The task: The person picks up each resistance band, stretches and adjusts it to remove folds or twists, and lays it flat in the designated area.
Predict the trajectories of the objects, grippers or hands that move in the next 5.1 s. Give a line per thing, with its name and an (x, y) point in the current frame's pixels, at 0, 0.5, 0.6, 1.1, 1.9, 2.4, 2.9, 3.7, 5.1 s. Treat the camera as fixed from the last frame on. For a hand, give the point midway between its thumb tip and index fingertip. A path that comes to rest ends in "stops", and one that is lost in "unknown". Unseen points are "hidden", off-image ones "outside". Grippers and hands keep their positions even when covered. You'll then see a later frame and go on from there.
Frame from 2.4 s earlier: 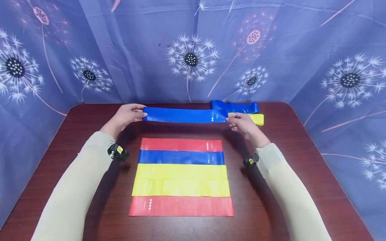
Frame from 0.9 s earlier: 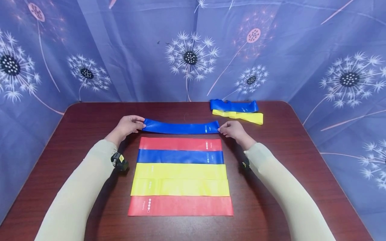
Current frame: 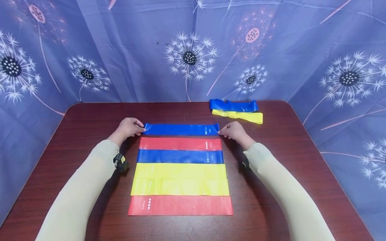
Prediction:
left hand: (146, 128) (146, 130) (146, 130) (145, 130) (145, 131) (145, 132) (145, 132) (144, 128) (152, 112)
right hand: (223, 134) (222, 136) (222, 136) (222, 136) (222, 138) (222, 138) (222, 138) (223, 135) (244, 110)

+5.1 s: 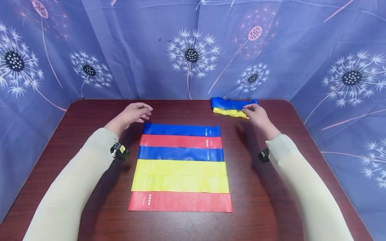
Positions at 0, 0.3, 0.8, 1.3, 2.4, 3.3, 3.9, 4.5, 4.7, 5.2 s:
blue resistance band: (235, 104) (235, 104) (235, 104) (234, 104) (234, 105) (227, 94) (208, 98) (206, 106) (205, 109) (202, 112)
left hand: (153, 109) (160, 108) (169, 107) (179, 107) (188, 110) (193, 101) (202, 94) (200, 103) (200, 102) (198, 97)
right hand: (246, 108) (252, 107) (262, 105) (261, 105) (258, 104) (241, 82) (217, 85) (213, 88) (212, 92) (210, 108)

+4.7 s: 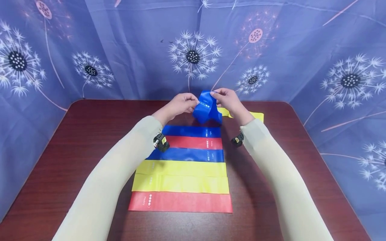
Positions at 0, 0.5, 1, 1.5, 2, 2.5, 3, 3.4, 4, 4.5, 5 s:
blue resistance band: (206, 110) (203, 112) (203, 110) (210, 117) (208, 108) (197, 95) (192, 98) (190, 105) (197, 107) (201, 107) (205, 104)
left hand: (200, 103) (199, 98) (197, 100) (205, 106) (212, 104) (199, 93) (194, 95) (199, 97) (199, 101) (202, 95) (202, 88)
right hand: (213, 93) (211, 109) (211, 110) (212, 108) (214, 87) (230, 78) (227, 87) (214, 98) (203, 102) (207, 94) (208, 80)

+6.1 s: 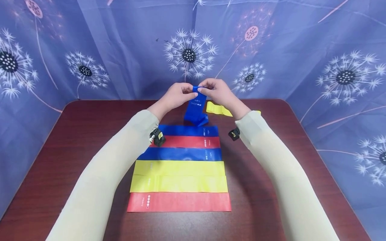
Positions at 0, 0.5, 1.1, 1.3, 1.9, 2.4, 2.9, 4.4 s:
blue resistance band: (195, 108) (194, 108) (195, 97) (192, 94) (184, 94) (177, 100) (180, 106) (178, 112)
left hand: (198, 94) (198, 91) (191, 73) (184, 66) (152, 74) (142, 88) (144, 97) (143, 105)
right hand: (201, 89) (198, 90) (194, 110) (196, 113) (215, 100) (215, 106) (219, 105) (215, 109)

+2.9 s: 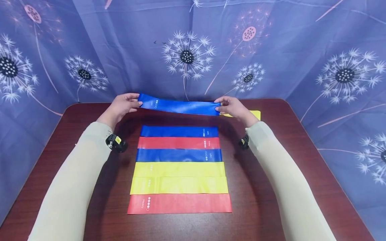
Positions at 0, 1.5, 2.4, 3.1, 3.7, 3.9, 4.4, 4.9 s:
blue resistance band: (179, 107) (177, 113) (178, 118) (178, 120) stops
left hand: (143, 99) (142, 107) (143, 113) (144, 116) (146, 119) stops
right hand: (218, 106) (215, 110) (213, 114) (212, 116) stops

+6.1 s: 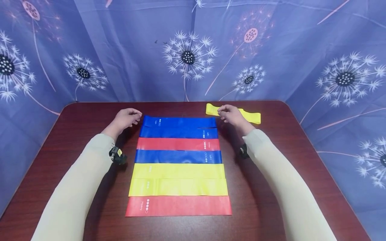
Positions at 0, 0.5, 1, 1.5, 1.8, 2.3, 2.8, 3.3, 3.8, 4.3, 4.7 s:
yellow resistance band: (242, 114) (242, 114) (228, 112) (227, 112) (228, 112) (233, 104) (229, 87) (219, 71) (200, 76) (198, 82) (192, 93)
left hand: (143, 115) (151, 110) (156, 111) (157, 111) (155, 111) (157, 107) (176, 94) (187, 89) (197, 86) (194, 104) (178, 111)
right hand: (220, 111) (226, 108) (227, 110) (224, 111) (226, 112) (239, 94) (240, 66) (236, 40) (217, 36) (219, 39) (226, 51)

